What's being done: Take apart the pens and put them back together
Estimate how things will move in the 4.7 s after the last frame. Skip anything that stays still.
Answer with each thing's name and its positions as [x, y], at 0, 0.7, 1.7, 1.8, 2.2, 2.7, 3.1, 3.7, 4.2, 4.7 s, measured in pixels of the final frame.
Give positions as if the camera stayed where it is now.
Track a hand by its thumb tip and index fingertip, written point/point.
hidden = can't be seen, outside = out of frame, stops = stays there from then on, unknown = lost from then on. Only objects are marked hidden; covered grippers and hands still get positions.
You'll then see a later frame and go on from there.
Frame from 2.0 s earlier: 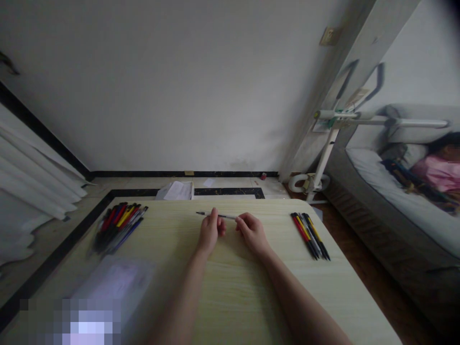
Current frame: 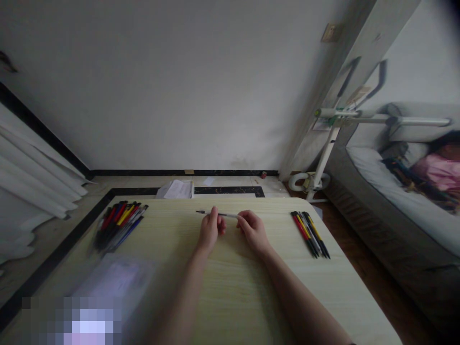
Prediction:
translucent pen barrel: [227, 216] [227, 215] [227, 216] [227, 216] [227, 215] [227, 215] [227, 215] [221, 211] [214, 207] [222, 209]
left hand: [216, 209]/[219, 224] [215, 209]/[219, 224] [215, 210]/[219, 224] [215, 209]/[219, 224] [215, 210]/[219, 224] [215, 210]/[219, 224] [215, 209]/[220, 224] [208, 206]/[212, 220] [203, 206]/[208, 219] [211, 207]/[214, 219]

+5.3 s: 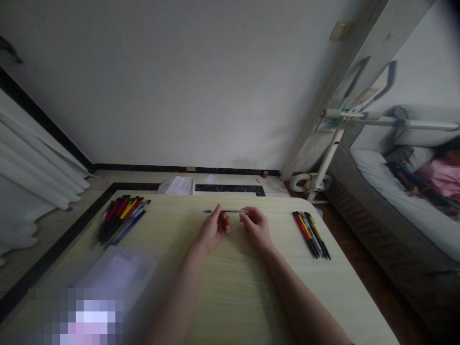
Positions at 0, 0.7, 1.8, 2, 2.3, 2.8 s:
left hand: [221, 207]/[225, 218] [224, 208]/[232, 212] [219, 206]/[226, 211] stops

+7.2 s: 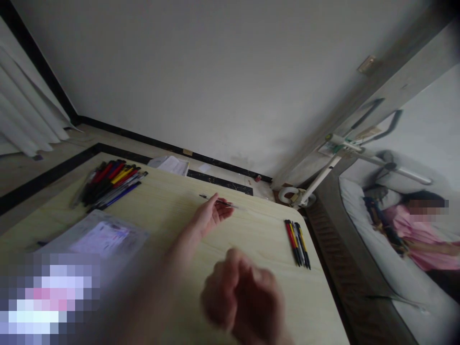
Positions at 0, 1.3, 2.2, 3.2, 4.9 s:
right hand: [250, 269]/[233, 272] [246, 213]/[245, 211] [251, 213]/[248, 212] [253, 213]/[250, 213] unknown

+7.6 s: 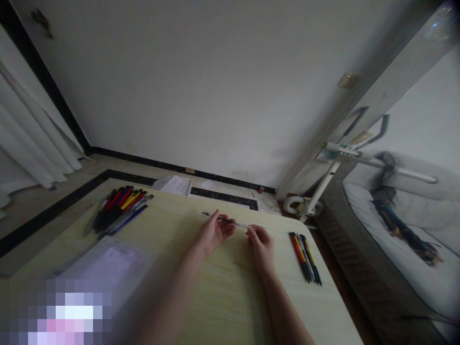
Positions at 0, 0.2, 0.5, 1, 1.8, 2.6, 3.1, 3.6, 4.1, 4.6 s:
translucent pen barrel: [239, 225] [241, 226] [242, 227] [247, 226] [254, 227] [250, 231] [258, 247] stops
left hand: [220, 213]/[226, 218] [220, 213]/[226, 218] [219, 213]/[226, 218] [219, 213]/[226, 218] [218, 212]/[226, 217] [215, 211]/[221, 220] [215, 211]/[219, 221] stops
right hand: [251, 230]/[249, 229] [252, 230]/[250, 229] [254, 230]/[252, 229] [256, 229]/[254, 229] [258, 231]/[259, 230] [253, 236]/[254, 233] [258, 249]/[260, 248] [260, 251]/[261, 253] stops

